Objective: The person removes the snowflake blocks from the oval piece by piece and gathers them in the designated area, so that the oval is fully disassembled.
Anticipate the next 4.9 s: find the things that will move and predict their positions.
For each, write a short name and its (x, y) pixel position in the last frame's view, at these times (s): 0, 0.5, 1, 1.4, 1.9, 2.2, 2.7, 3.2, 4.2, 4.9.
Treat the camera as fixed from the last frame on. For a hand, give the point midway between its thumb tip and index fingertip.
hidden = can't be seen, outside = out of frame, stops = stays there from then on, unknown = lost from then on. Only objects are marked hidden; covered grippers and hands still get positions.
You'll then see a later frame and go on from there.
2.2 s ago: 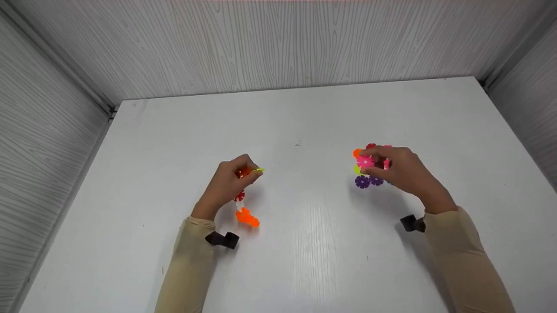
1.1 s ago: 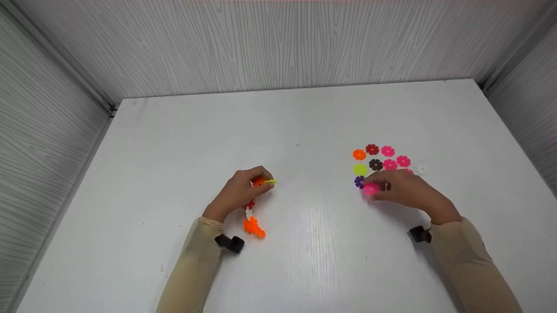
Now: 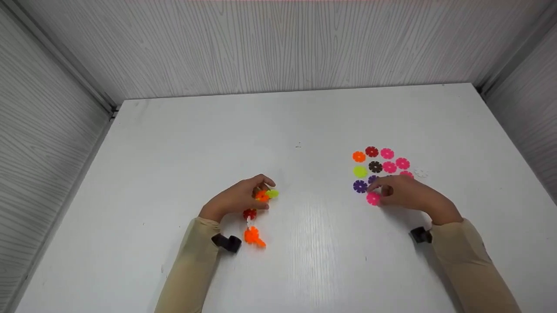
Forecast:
chain of linked snowflake blocks: (252, 226) (255, 225) (264, 224) (271, 229) (277, 232) (282, 235) (284, 236) (283, 240) (231, 205) (255, 199)
yellow snowflake block: (272, 194) (277, 191) (289, 191) (299, 199) (312, 205) (318, 208) (323, 210) (327, 212) (408, 159) (404, 162)
orange snowflake block: (262, 197) (267, 194) (278, 192) (287, 198) (300, 202) (305, 205) (310, 207) (312, 209) (242, 168) (268, 164)
yellow snowflake block: hidden hidden hidden hidden hidden hidden hidden (301, 213) (233, 176) (260, 171)
red snowflake block: (250, 214) (254, 212) (264, 211) (271, 217) (283, 221) hidden hidden hidden hidden (255, 186)
white snowflake block: (250, 223) (254, 221) (263, 220) (270, 226) (278, 227) (283, 230) (286, 229) (285, 233) (229, 199) (255, 193)
left hand: (268, 193) (270, 193) (281, 192) (288, 198) (301, 202) (306, 204) (313, 206) (313, 208) (248, 167) (270, 163)
right hand: (370, 193) (365, 188) (351, 186) (337, 192) (322, 202) (314, 207) (315, 211) (316, 211) (395, 158) (398, 157)

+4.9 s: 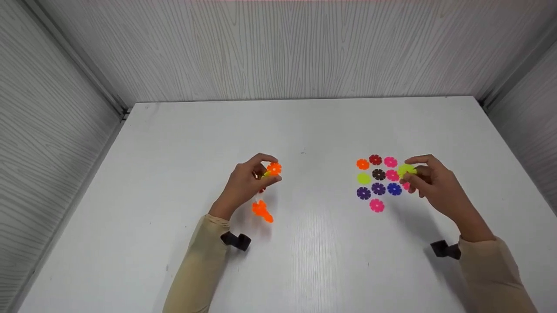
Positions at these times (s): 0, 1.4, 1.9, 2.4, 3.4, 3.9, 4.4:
chain of linked snowflake blocks: (260, 202) (278, 198) (277, 199) (275, 201) (275, 202) (278, 204) (286, 211)
yellow snowflake block: (406, 170) (401, 201) (398, 204) stops
orange snowflake block: (274, 169) (291, 167) (292, 168) (293, 171) (300, 173) (304, 177) (316, 184)
yellow snowflake block: (266, 175) (284, 172) (285, 173) (285, 175) (290, 176) (294, 180) (306, 188)
red snowflake block: (261, 190) hidden hidden hidden (280, 178) (283, 181) (293, 187)
white snowflake block: (260, 197) (277, 192) (276, 193) (274, 194) hidden hidden hidden
left hand: (276, 167) (288, 164) (288, 166) (290, 169) (295, 171) (296, 175) (307, 181)
right hand: (401, 165) (397, 194) (394, 199) (395, 199) (378, 178) (350, 172) (325, 179)

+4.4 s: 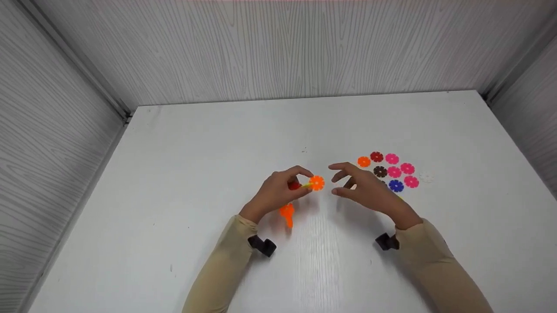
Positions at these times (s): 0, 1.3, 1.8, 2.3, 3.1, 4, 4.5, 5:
chain of linked snowflake blocks: (287, 210) (295, 214) (294, 211) (241, 193) (258, 196) (265, 202) (271, 203) (273, 204)
orange snowflake block: (317, 183) (330, 190) (333, 188) (423, 160) (418, 182) (414, 200) stops
yellow snowflake block: (307, 186) (319, 191) (321, 187) (257, 164) (275, 176) (285, 180) (287, 178) (292, 180)
red snowflake block: (294, 185) (305, 189) (306, 186) (243, 167) (265, 175) (275, 181) (278, 182) (281, 183)
left hand: (308, 180) (316, 190) (316, 187) (258, 163) (275, 173) (280, 181) (283, 181) (285, 182)
right hand: (326, 177) (324, 191) (326, 187) (413, 159) (410, 182) (408, 199) (409, 196) (406, 180)

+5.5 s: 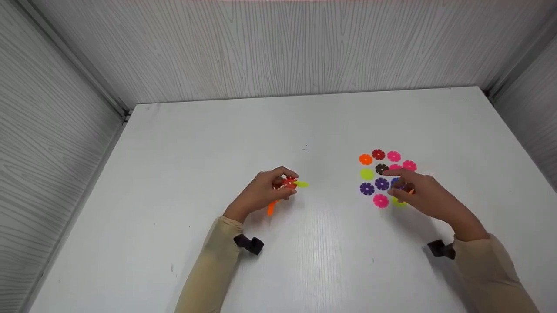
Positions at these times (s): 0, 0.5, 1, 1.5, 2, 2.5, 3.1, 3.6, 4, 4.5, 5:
chain of linked snowflake blocks: (272, 205) (277, 208) (281, 210) (285, 215) (287, 218) (283, 212) (260, 199) (261, 201) (262, 202) stops
yellow snowflake block: (301, 184) (307, 189) (313, 193) (319, 198) (322, 199) (335, 186) (382, 160) (377, 168) (369, 172) (360, 183) (349, 186)
red snowflake block: (289, 183) (295, 186) (301, 190) (306, 196) (309, 197) (302, 188) (273, 176) (276, 179) (278, 180) (283, 185) (284, 184)
left hand: (292, 181) (298, 185) (301, 189) (308, 194) (310, 197) (300, 186) (274, 173) (276, 177) (278, 178) (282, 183) (282, 182)
right hand: (382, 180) (329, 182) (318, 187) (309, 196) (311, 201) (326, 187) (369, 157) (369, 165) (360, 167) (357, 178) (350, 181)

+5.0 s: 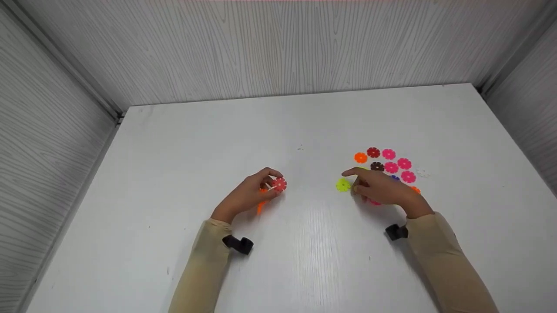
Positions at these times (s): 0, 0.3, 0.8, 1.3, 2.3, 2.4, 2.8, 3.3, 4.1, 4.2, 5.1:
chain of linked snowflake blocks: (262, 200) (263, 199) (280, 202) (289, 200) (295, 202) (284, 196) (255, 180) (257, 185) (258, 187) (259, 187) (274, 190)
red snowflake block: (279, 184) (282, 184) (303, 190) (313, 197) (320, 206) (330, 198) (361, 176) (359, 188) (355, 197) stops
white snowflake block: hidden hidden hidden hidden (308, 205) (297, 197) (267, 174) (270, 179) (272, 182) (272, 183) (288, 187)
left hand: (278, 182) (278, 182) (299, 188) (306, 192) (303, 203) (292, 195) (266, 173) (268, 177) (271, 181) (271, 181) (287, 185)
right hand: (345, 179) (344, 177) (329, 175) (314, 191) (315, 205) (326, 197) (353, 175) (355, 184) (351, 192) (351, 193) (343, 178)

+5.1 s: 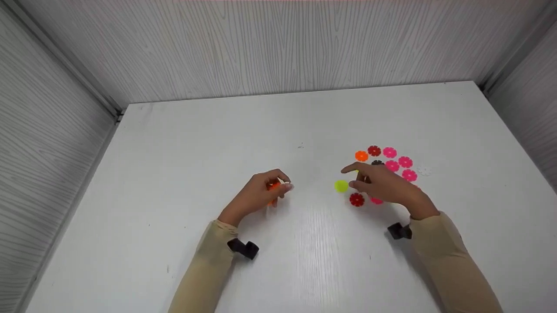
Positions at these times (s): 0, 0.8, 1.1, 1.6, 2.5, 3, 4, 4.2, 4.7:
chain of linked snowflake blocks: (274, 189) (296, 197) (298, 199) (302, 202) (254, 169) (262, 169) (268, 176) stops
white snowflake block: (288, 185) (311, 199) (315, 200) (317, 199) (388, 141) (394, 136) (357, 150) (349, 154) (344, 164)
left hand: (288, 183) (304, 190) (306, 192) (310, 198) (262, 162) (269, 164) (270, 173) stops
right hand: (343, 176) (310, 194) (307, 199) (308, 198) (376, 141) (385, 131) (350, 146) (343, 149) (341, 159)

